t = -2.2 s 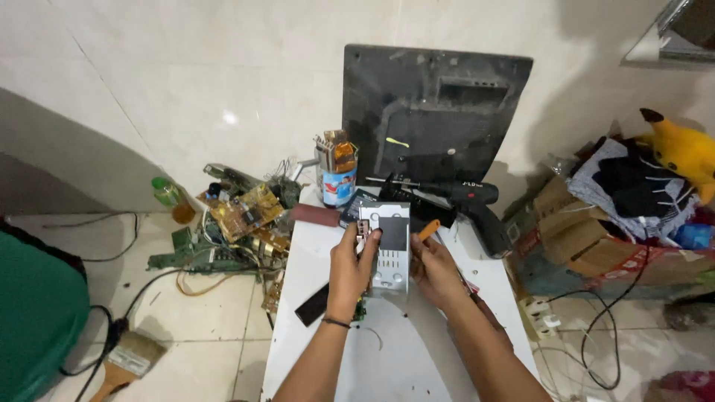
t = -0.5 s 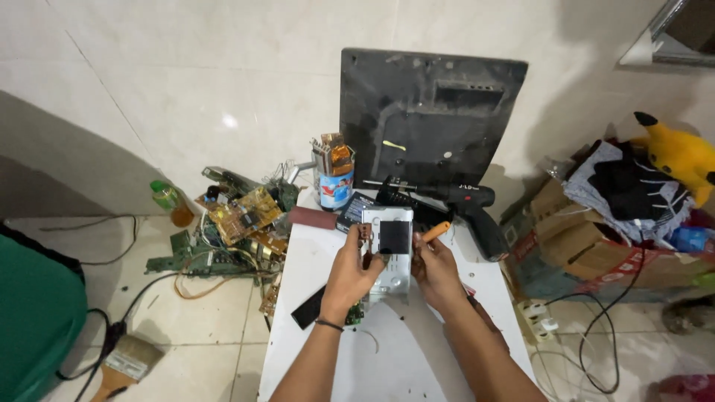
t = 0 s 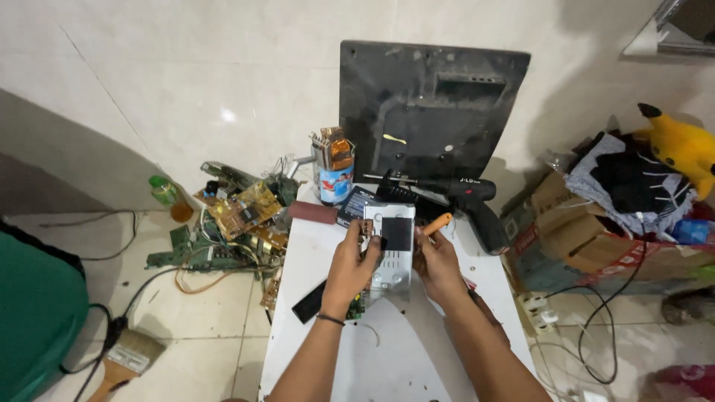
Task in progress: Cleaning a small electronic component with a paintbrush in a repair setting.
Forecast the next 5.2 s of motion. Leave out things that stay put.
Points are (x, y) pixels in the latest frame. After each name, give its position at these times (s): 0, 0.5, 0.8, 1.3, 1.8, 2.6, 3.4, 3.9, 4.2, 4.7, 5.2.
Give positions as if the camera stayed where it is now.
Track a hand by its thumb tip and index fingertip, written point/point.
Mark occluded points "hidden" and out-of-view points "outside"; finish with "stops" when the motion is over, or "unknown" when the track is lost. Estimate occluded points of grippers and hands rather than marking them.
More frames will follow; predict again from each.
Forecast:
silver metal casing with black pad: (389, 247) (381, 242) (386, 241) (386, 241) (380, 241) (371, 235) (371, 237) (367, 234) (370, 227) (374, 220) (371, 218)
orange-handled paintbrush: (426, 232) (423, 230) (428, 232) (426, 232) (433, 233) (438, 232) (441, 233) (442, 233) (448, 237) (407, 249) (407, 253)
left hand: (372, 239)/(368, 225) (365, 234)/(365, 228) (372, 234)/(370, 229) (371, 229)/(370, 227) (365, 229)/(366, 228) (357, 230)/(346, 214) (358, 227)/(352, 222) (350, 226)/(342, 218) (355, 231)/(344, 217) stops
right hand: (416, 227)/(414, 230) (416, 226)/(413, 229) (422, 225)/(421, 229) (415, 230)/(416, 232) (431, 221)/(430, 226) (423, 228)/(432, 227) (431, 226)/(432, 224) (442, 222)/(441, 223) (434, 233)/(432, 230) (388, 254)/(386, 249) (392, 250)/(396, 244)

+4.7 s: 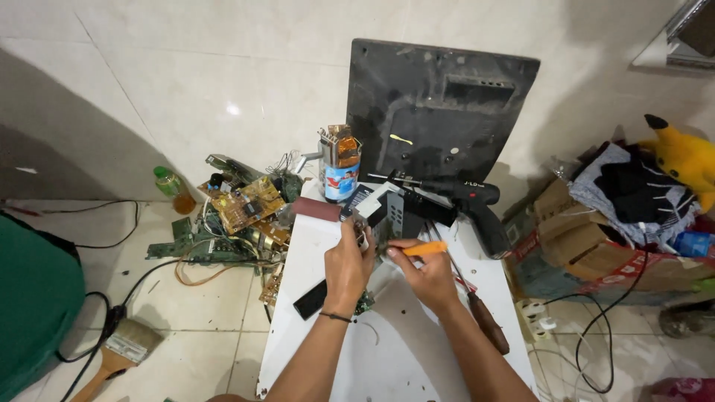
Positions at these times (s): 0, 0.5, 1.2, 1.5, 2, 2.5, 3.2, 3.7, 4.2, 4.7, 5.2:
orange-handled paintbrush: (410, 250) (410, 254) (398, 259) (397, 261) (403, 259) (408, 256) (400, 256) (418, 252) (421, 248) (410, 254) (415, 247)
left hand: (366, 232)/(355, 218) (363, 228)/(351, 217) (363, 227)/(348, 219) (360, 226)/(350, 223) (360, 229)/(344, 219) (360, 228)/(344, 217) (356, 226)/(343, 217) (355, 224)/(338, 213) stops
right hand: (391, 255)/(389, 250) (395, 251)/(399, 245) (383, 258)/(380, 255) (382, 268)/(377, 264) (390, 258)/(386, 254) (393, 252)/(390, 245) (387, 259)/(385, 253) (399, 248)/(399, 235) (402, 246)/(402, 236) (392, 254)/(390, 242) (399, 247)/(398, 233)

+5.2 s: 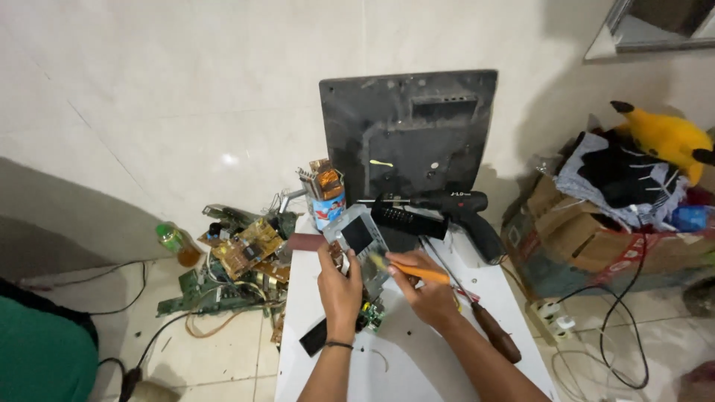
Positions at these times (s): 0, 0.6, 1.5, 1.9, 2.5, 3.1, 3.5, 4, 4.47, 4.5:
orange-handled paintbrush: (406, 269) (420, 267) (426, 263) (423, 265) (420, 261) (400, 270) (396, 274) (402, 270) stops
right hand: (390, 271)/(388, 258) (409, 260)/(396, 266) (433, 254)/(407, 260) (429, 255)/(407, 271) (418, 257)/(406, 256) (392, 272)/(393, 270) (389, 274)/(383, 279) (395, 269)/(390, 272) stops

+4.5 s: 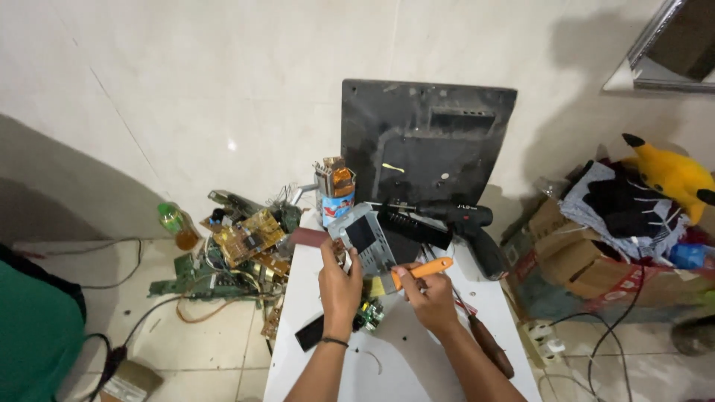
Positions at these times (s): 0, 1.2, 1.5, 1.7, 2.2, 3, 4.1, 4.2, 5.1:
right hand: (401, 276)/(396, 275) (399, 275)/(396, 277) (401, 278)/(397, 281) (400, 277)/(398, 280) (400, 277)/(396, 278) (396, 277)/(393, 266) (398, 278)/(395, 270) (398, 278)/(397, 272) (406, 269)/(403, 260)

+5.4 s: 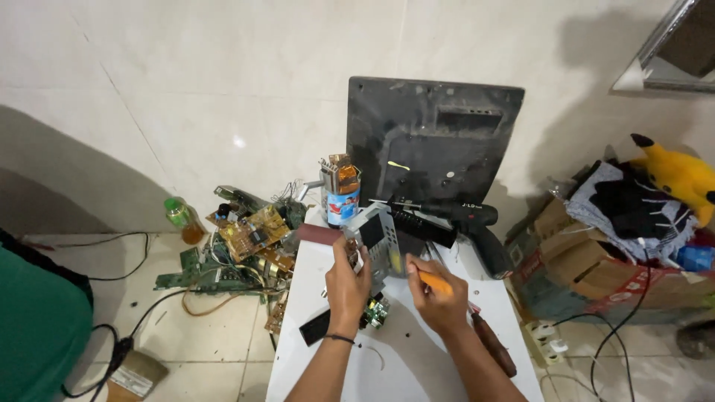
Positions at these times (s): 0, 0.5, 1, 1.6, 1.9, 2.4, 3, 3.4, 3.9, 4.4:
orange-handled paintbrush: (421, 276) (410, 272) (406, 282) (412, 275) (410, 277) (411, 279) (408, 279) (414, 279) (410, 280) (400, 277)
right hand: (413, 268)/(409, 259) (404, 272)/(403, 257) (398, 282)/(391, 275) (403, 277)/(398, 268) (400, 279)/(402, 263) (400, 280)/(399, 265) (398, 278)/(397, 268) (406, 274)/(404, 275) (403, 276)/(400, 270) (391, 276)/(388, 266)

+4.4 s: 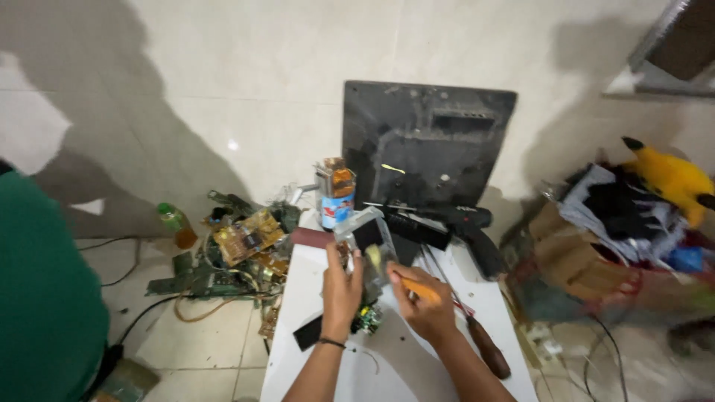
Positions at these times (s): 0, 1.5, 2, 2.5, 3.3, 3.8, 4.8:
silver metal casing with black pad: (368, 248) outside outside outside outside outside hidden
orange-handled paintbrush: (403, 280) outside outside outside outside outside hidden
left hand: (358, 257)/(348, 248) outside unknown
right hand: (395, 279)/(392, 269) outside outside outside outside outside unknown

